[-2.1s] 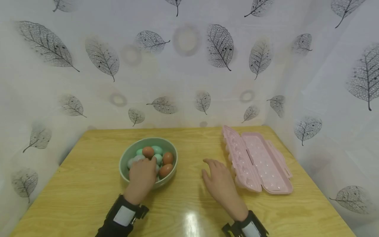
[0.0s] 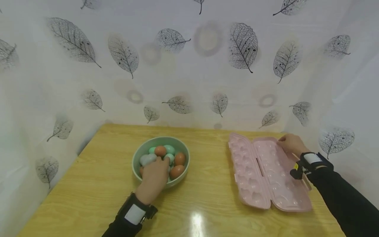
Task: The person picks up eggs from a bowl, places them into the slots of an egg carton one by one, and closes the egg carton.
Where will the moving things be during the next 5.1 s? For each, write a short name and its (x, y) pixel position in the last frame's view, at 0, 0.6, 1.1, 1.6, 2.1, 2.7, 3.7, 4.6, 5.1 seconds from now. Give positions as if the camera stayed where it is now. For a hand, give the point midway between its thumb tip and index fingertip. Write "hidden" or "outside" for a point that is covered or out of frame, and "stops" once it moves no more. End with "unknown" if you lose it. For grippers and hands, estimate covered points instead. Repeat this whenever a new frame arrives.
pink egg carton: (268, 172) (254, 181) (244, 187) (241, 189) stops
left hand: (167, 169) (167, 169) (167, 167) (168, 169) (169, 170) (190, 155) (226, 151) (223, 155) (210, 144)
right hand: (281, 144) (266, 144) (263, 149) (260, 147) (258, 146) stops

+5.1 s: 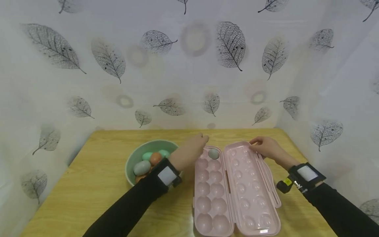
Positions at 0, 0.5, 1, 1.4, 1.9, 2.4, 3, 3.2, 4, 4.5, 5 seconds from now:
brown egg: (156, 159) (157, 159) (158, 159) (159, 159) (159, 158) (159, 159) (164, 152) (176, 146) (203, 153) hidden hidden
left hand: (203, 145) (168, 147) (159, 159) (160, 157) (159, 158) (158, 159) (165, 153) (177, 146) (205, 151) stops

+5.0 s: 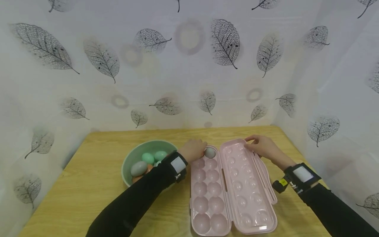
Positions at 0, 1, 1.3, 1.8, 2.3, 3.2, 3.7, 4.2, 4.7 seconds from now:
pale green egg: (158, 164) (158, 164) (158, 164) (161, 168) (161, 168) (162, 167) (161, 167) (177, 159) (192, 153)
left hand: (204, 151) (182, 149) (168, 156) (160, 169) (164, 167) (162, 174) (163, 171) unknown

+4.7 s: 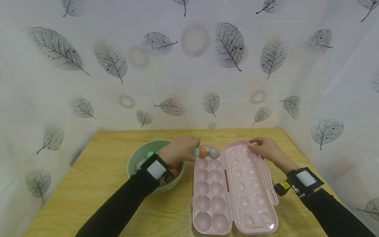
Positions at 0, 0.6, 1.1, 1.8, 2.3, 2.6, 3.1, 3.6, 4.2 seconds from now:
pale green egg: (195, 152) (204, 164) stops
brown egg: (156, 168) (156, 168) (156, 168) (156, 168) (156, 168) (156, 168) (166, 169) stops
left hand: (195, 154) (204, 162) (204, 161) (199, 158) (178, 154) (172, 154) (169, 173) (170, 172) (167, 172)

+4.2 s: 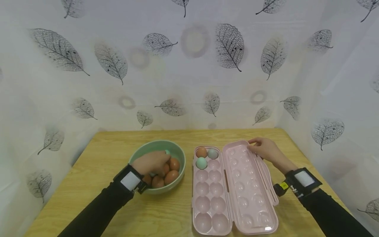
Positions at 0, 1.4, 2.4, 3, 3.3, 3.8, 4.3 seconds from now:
brown egg: (164, 169) (192, 152) hidden (214, 165) stops
left hand: (167, 173) (191, 155) unknown

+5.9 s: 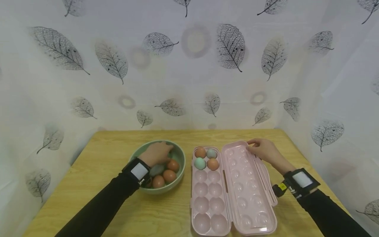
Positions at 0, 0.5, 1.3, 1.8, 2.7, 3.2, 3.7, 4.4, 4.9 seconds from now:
mint green egg: (168, 156) (168, 155) (178, 148) (190, 152) (201, 175) stops
left hand: (171, 154) (170, 155) (180, 150) (192, 154) (205, 175) (204, 176) (202, 175) (184, 157) (172, 163)

